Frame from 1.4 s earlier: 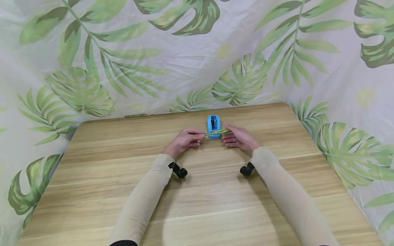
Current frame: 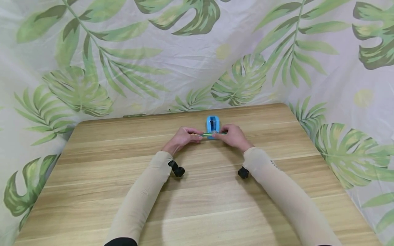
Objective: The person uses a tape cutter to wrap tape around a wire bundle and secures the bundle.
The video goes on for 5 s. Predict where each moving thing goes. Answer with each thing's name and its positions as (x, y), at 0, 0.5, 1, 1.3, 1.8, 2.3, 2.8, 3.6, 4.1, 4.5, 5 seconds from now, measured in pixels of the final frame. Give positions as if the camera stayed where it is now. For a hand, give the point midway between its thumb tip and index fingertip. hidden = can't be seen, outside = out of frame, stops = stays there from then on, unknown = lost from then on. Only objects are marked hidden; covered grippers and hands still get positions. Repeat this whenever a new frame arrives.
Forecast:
green and yellow wire bundle: (210, 135) (210, 135) (210, 136) (210, 136) (211, 136) (211, 136) (211, 138) (206, 138) stops
left hand: (196, 135) (196, 136) (202, 126) (204, 127) (204, 127) (204, 126) (204, 125) (190, 133) (189, 140) stops
right hand: (209, 135) (209, 137) (209, 137) (209, 137) (210, 135) (211, 136) (211, 137) (208, 140) (205, 138) (202, 140) (201, 140)

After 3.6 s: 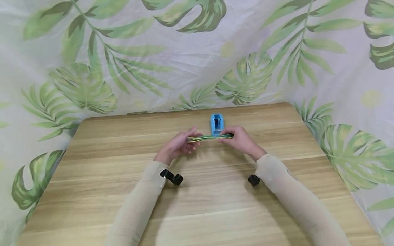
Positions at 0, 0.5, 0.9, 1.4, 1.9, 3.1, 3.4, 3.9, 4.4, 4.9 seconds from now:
green and yellow wire bundle: (209, 137) (208, 138) (208, 139) (207, 139) (207, 139) (202, 142) (192, 141) (182, 140) (178, 141) (176, 141)
left hand: (193, 131) (192, 138) (193, 139) (191, 136) (191, 138) (183, 141) (175, 140) (166, 139) (162, 140) (159, 137)
right hand: (211, 139) (208, 137) (206, 139) (205, 139) (203, 140) (212, 137) (221, 134) (228, 134) stops

